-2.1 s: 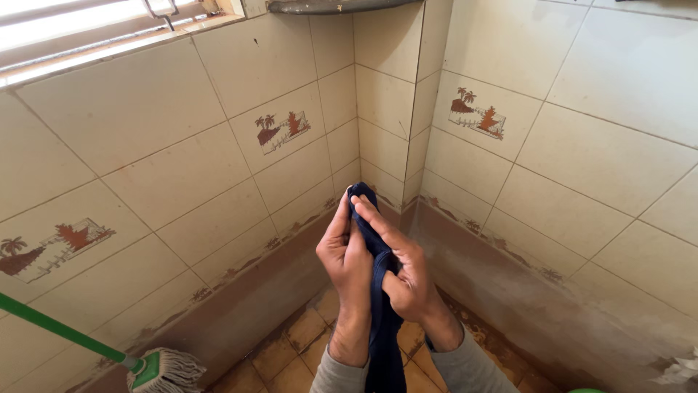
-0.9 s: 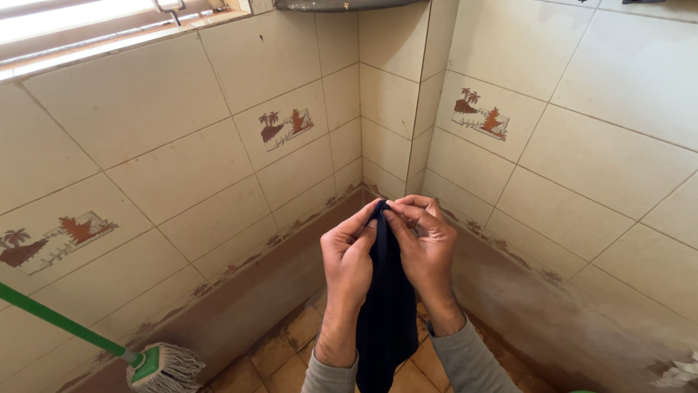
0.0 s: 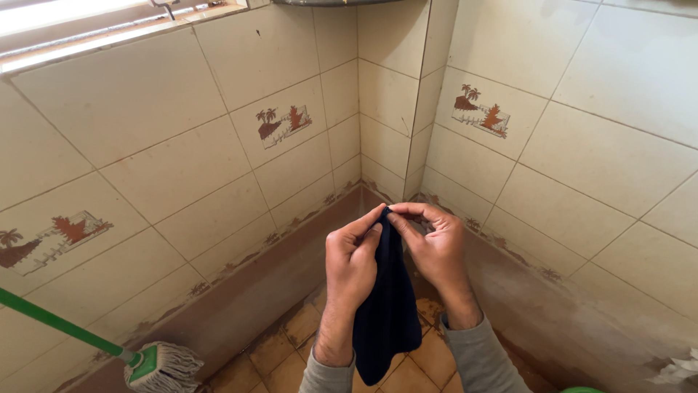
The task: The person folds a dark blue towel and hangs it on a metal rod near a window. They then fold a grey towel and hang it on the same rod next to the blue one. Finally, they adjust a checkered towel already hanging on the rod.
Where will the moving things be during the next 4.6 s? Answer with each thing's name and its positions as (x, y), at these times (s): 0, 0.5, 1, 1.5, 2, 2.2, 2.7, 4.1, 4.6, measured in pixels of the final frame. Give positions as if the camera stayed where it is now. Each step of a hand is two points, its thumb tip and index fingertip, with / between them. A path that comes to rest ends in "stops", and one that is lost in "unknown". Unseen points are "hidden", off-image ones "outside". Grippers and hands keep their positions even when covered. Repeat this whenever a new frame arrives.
dark blue towel: (387, 297) (383, 310) (404, 254) (419, 165) (448, 166) (407, 229) (354, 197) (362, 295) (365, 311)
left hand: (378, 224)/(382, 204) (371, 231)/(376, 224) (434, 216)/(395, 172) (331, 184)/(325, 179) (293, 124)/(300, 108) (317, 124)/(303, 90) (321, 119)/(308, 85) (174, 270)/(145, 270) (169, 282)/(140, 276)
right hand: (392, 213)/(392, 204) (403, 205)/(398, 205) (474, 59)/(441, 110) unknown

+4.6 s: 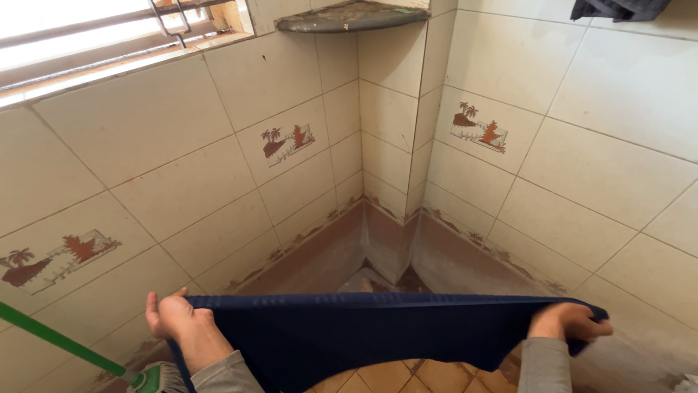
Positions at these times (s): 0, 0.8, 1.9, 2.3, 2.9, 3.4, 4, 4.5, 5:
dark blue towel: (371, 330) (366, 345) (397, 326) (402, 335) (409, 341) (399, 311) (402, 304) (405, 322) (400, 307)
left hand: (177, 301)/(149, 296) (316, 247)/(333, 211) (393, 250)/(372, 229) (382, 252)/(361, 233) (371, 242)/(371, 238) (343, 230)/(332, 208) (386, 254)/(373, 222) (404, 238)/(387, 210) (385, 232)/(369, 204)
right hand: (604, 314)/(613, 310) (503, 229)/(480, 239) (396, 267)/(395, 267) (393, 280)/(393, 282) (401, 284)/(400, 287) (424, 252)/(436, 223) (428, 252)/(428, 229) (407, 252)/(431, 214) (390, 247)/(390, 237)

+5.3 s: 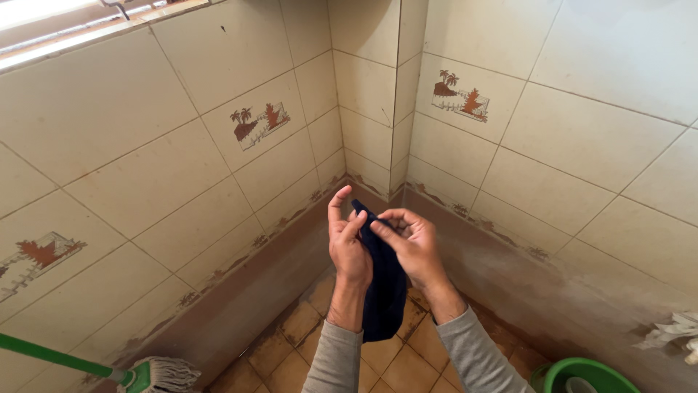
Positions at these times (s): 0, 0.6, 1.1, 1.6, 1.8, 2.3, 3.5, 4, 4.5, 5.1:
dark blue towel: (384, 278) (387, 305) (386, 309) (380, 304) (382, 302) (356, 267) (362, 248) (355, 253) (376, 331) (376, 302)
left hand: (365, 216)/(349, 188) (377, 232)/(372, 191) (371, 220)/(366, 194) (374, 223)/(370, 193) (367, 210)/(362, 182) (235, 148)/(218, 119) (209, 186)/(224, 178) (195, 198)/(195, 196) (295, 190)/(279, 182) (385, 194)/(373, 191)
right hand: (377, 225)/(378, 219) (384, 221)/(378, 210) (385, 230)/(376, 221) (387, 236)/(391, 227) (385, 238)/(390, 217) (418, 260)/(415, 247) (525, 218)/(527, 211) (517, 196)/(514, 193) (443, 226)/(437, 223) (391, 212)/(389, 203)

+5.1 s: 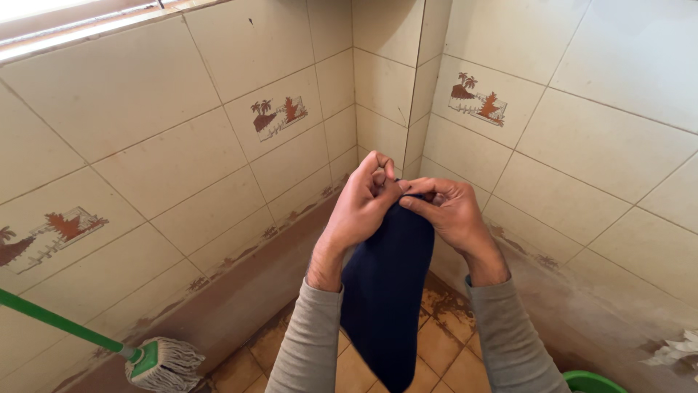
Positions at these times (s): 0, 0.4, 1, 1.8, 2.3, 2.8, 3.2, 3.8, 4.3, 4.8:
dark blue towel: (388, 286) (405, 266) (422, 279) (423, 244) (398, 267) (392, 252) (371, 249) (386, 266) (388, 243) (399, 203)
left hand: (404, 184)/(391, 179) (403, 241)/(410, 218) (359, 243)/(364, 232) (333, 241)/(344, 230) (314, 221)/(325, 220) (334, 221)/(321, 224) (334, 215)/(314, 181) (316, 216)/(319, 199) (304, 194)/(311, 186) (296, 126)/(291, 123)
right hand: (407, 202)/(406, 194) (416, 212)/(418, 204) (480, 190)/(484, 182) (505, 190)/(507, 185) (482, 189)/(483, 183) (485, 191)/(484, 180) (469, 201)/(465, 184) (477, 191)/(473, 169) (478, 165)/(470, 156) (512, 95)/(500, 84)

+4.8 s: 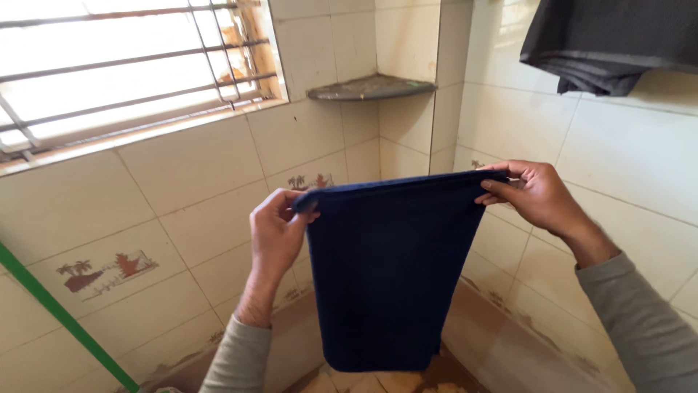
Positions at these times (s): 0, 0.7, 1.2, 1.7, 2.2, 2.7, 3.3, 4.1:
dark blue towel: (390, 267) (345, 119) (355, 26) outside outside outside outside outside
left hand: (312, 200)/(309, 198) outside outside outside outside outside outside outside
right hand: (487, 186)/(480, 177) outside outside outside outside outside outside outside

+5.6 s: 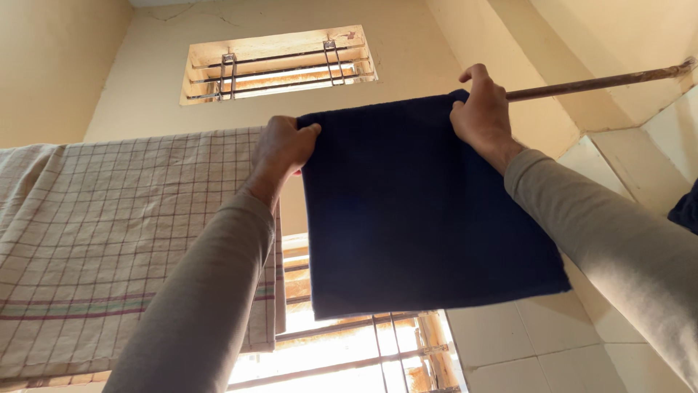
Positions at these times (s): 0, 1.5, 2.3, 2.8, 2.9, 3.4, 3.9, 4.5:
dark blue towel: (414, 207) (397, 204) (404, 201) (407, 199) (406, 200) (406, 193) (396, 203) (409, 202)
left hand: (318, 124)/(305, 144) (266, 131)/(264, 125) (274, 148)/(259, 120) (300, 135)/(304, 115) (294, 134)/(305, 118) (286, 121)/(297, 121) (306, 130)/(291, 113) (355, 141)/(317, 107)
right hand: (454, 105)/(468, 81) (433, 111)/(439, 96) (429, 109)/(443, 93) (434, 118)/(441, 92) (437, 118)/(444, 95) (443, 110)/(452, 91) (413, 126)/(422, 95) (414, 122)/(433, 93)

